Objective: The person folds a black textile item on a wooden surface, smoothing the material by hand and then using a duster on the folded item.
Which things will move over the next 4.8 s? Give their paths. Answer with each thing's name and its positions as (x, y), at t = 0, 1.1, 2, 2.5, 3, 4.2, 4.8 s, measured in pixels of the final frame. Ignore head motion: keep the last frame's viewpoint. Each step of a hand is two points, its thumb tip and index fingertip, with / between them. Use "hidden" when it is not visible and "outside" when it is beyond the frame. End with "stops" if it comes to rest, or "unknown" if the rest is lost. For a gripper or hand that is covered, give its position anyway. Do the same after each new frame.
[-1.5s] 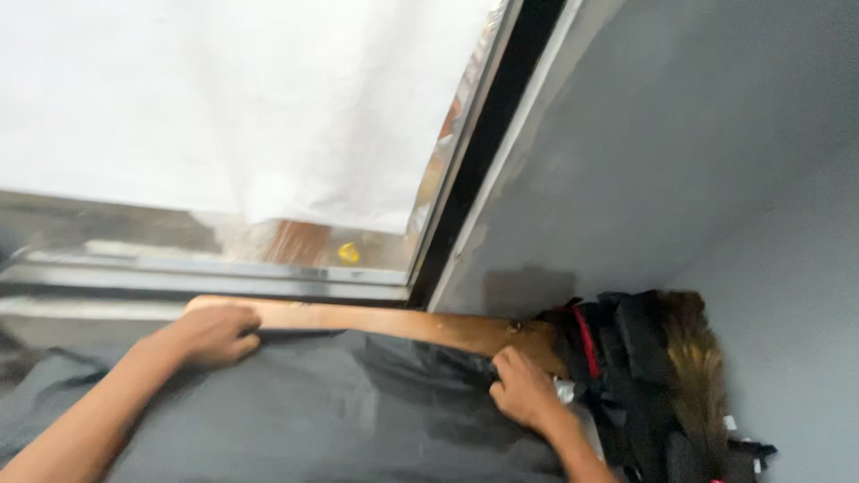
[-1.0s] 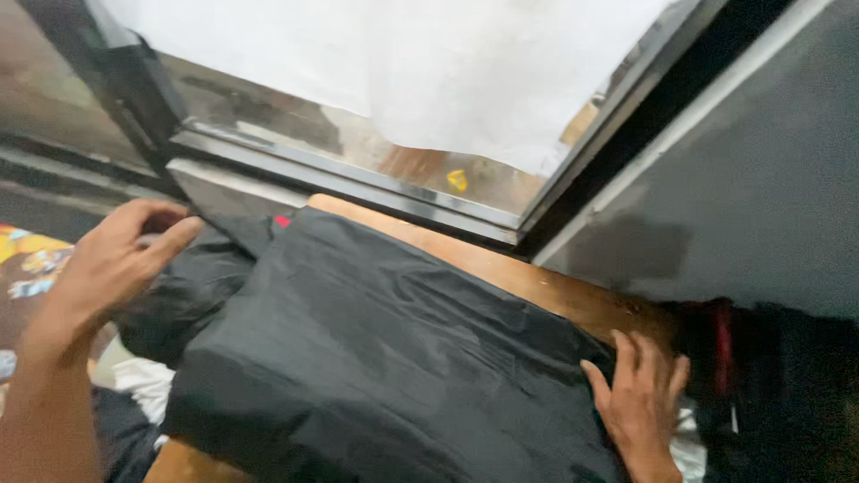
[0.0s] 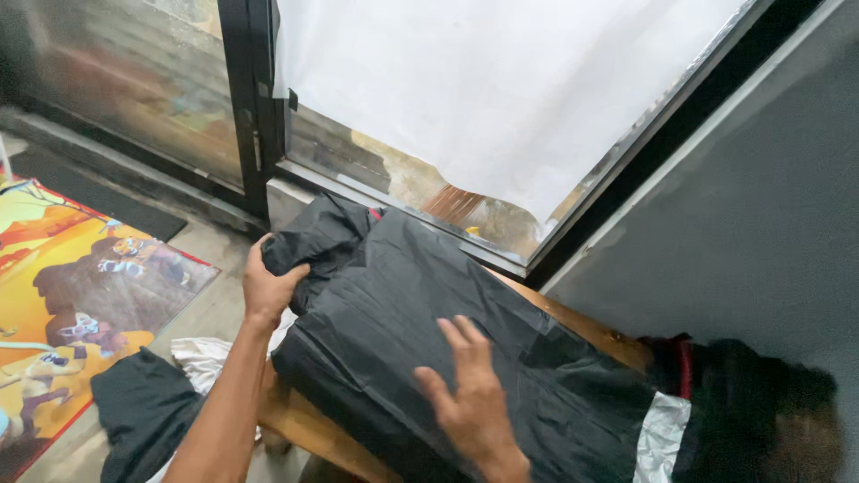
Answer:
black fabric cover with silver stripe: (450, 349) (420, 319) (474, 358) (464, 358) (468, 382) (466, 356) (455, 372)
left hand: (305, 266)/(273, 237) (351, 315)/(372, 296) (369, 334)/(378, 344) (287, 264)/(293, 259) (331, 307)/(328, 282) (404, 261)/(392, 241) (362, 242)/(345, 252)
right hand: (421, 370)/(441, 323) (419, 310)/(411, 326) (374, 297)/(375, 312) (306, 340)/(301, 303) (460, 331)/(484, 314) (560, 329)/(573, 317) (567, 332)/(582, 324)

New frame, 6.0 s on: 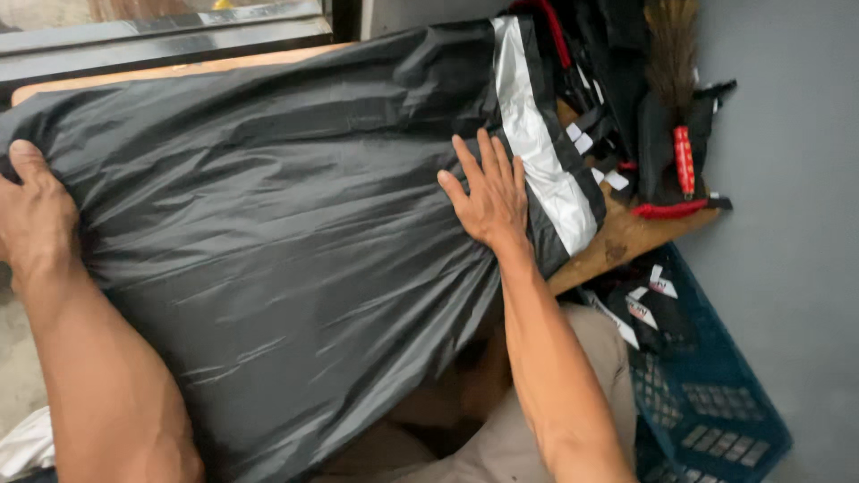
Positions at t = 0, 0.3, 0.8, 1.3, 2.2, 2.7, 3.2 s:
black fabric cover with silver stripe: (309, 221) (293, 223) (302, 229) (315, 246) (359, 234) (325, 263) (328, 249)
left hand: (16, 146)/(3, 174) (1, 141)/(19, 170) (56, 127)/(13, 170) (25, 138)/outside (299, 273)/(248, 231) outside (100, 480)/(94, 454)
right hand: (444, 177)/(455, 139) (445, 178)/(456, 140) (443, 179)/(455, 140) (441, 182)/(453, 143) (452, 172)/(475, 139) stops

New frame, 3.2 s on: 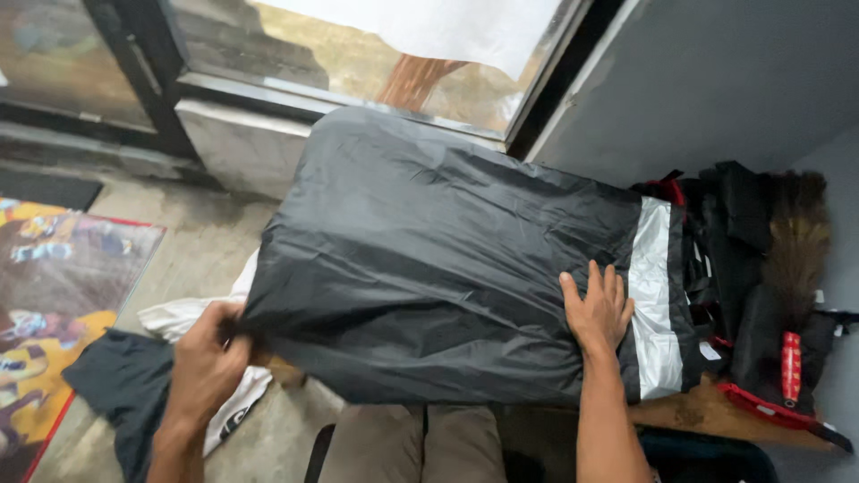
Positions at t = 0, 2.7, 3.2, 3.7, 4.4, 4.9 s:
right hand: (565, 275)/(592, 264) (637, 412)/(648, 381) (690, 389)/(715, 405) (683, 358)/(733, 345) (485, 196)/(509, 161) (385, 181)/(409, 163)

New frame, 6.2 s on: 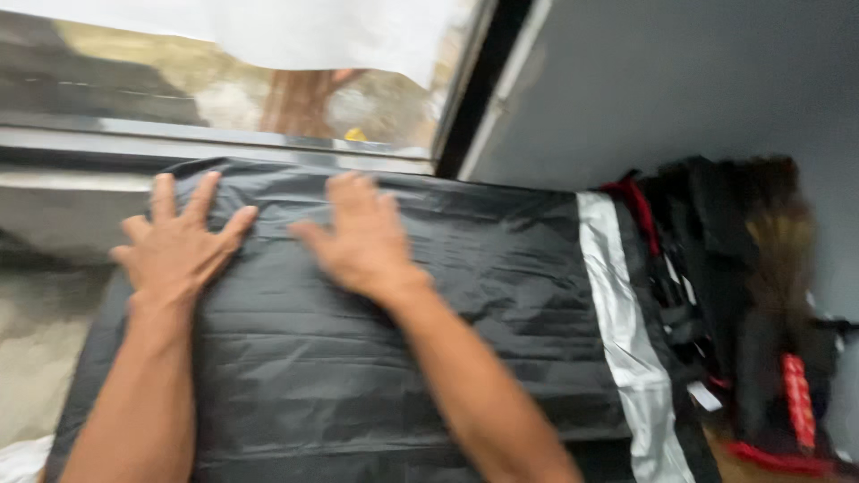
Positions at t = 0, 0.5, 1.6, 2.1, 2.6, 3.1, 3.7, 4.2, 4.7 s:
left hand: (252, 209)/(213, 177) (248, 204)/(210, 179) (229, 205)/(189, 234) (241, 207)/(204, 194) (244, 205)/(203, 178) stops
right hand: (305, 226)/(346, 182) (505, 217)/(536, 195) (426, 446)/(471, 377) (561, 422)/(613, 378) (251, 334)/(303, 262) (513, 288)/(546, 257) (284, 245)/(316, 197) (499, 211)/(527, 190) (414, 209)/(444, 177)

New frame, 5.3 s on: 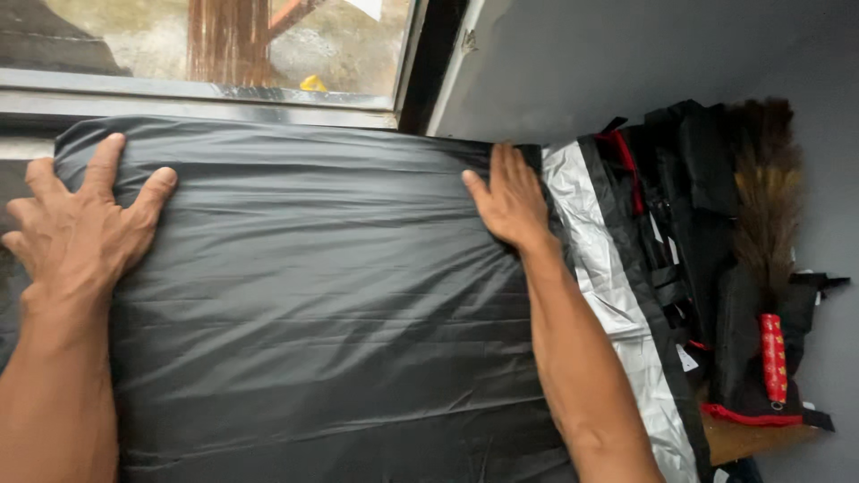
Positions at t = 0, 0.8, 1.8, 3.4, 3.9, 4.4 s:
black fabric cover with silver stripe: (342, 322) (342, 322) (342, 322) (342, 322) (342, 322) (329, 347)
left hand: (168, 169)/(114, 139) (174, 175)/(101, 139) (123, 112)/(62, 149) unknown
right hand: (463, 173)/(492, 145) (241, 192)/(276, 154) (469, 174)/(489, 146) (281, 401)/(303, 371) (548, 423)/(591, 366) outside

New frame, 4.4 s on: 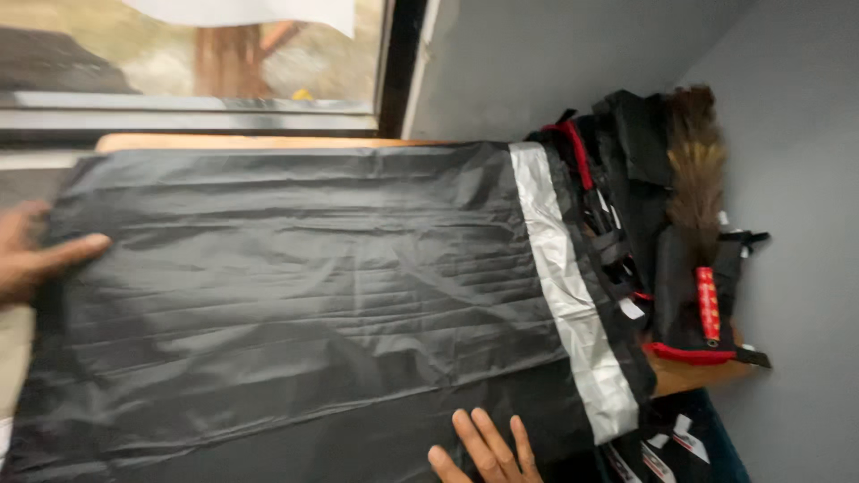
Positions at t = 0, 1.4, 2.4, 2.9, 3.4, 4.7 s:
black fabric cover with silver stripe: (322, 315) (305, 350) (301, 288) (291, 2) (350, 320) (326, 298)
left hand: (101, 242)/(80, 221) (43, 255)/(34, 240) (117, 199)/(104, 176) unknown
right hand: outside/(430, 441) (423, 448)/(415, 397) (437, 208)/(444, 178) outside (498, 477)/(492, 406) (458, 153)/(466, 153)

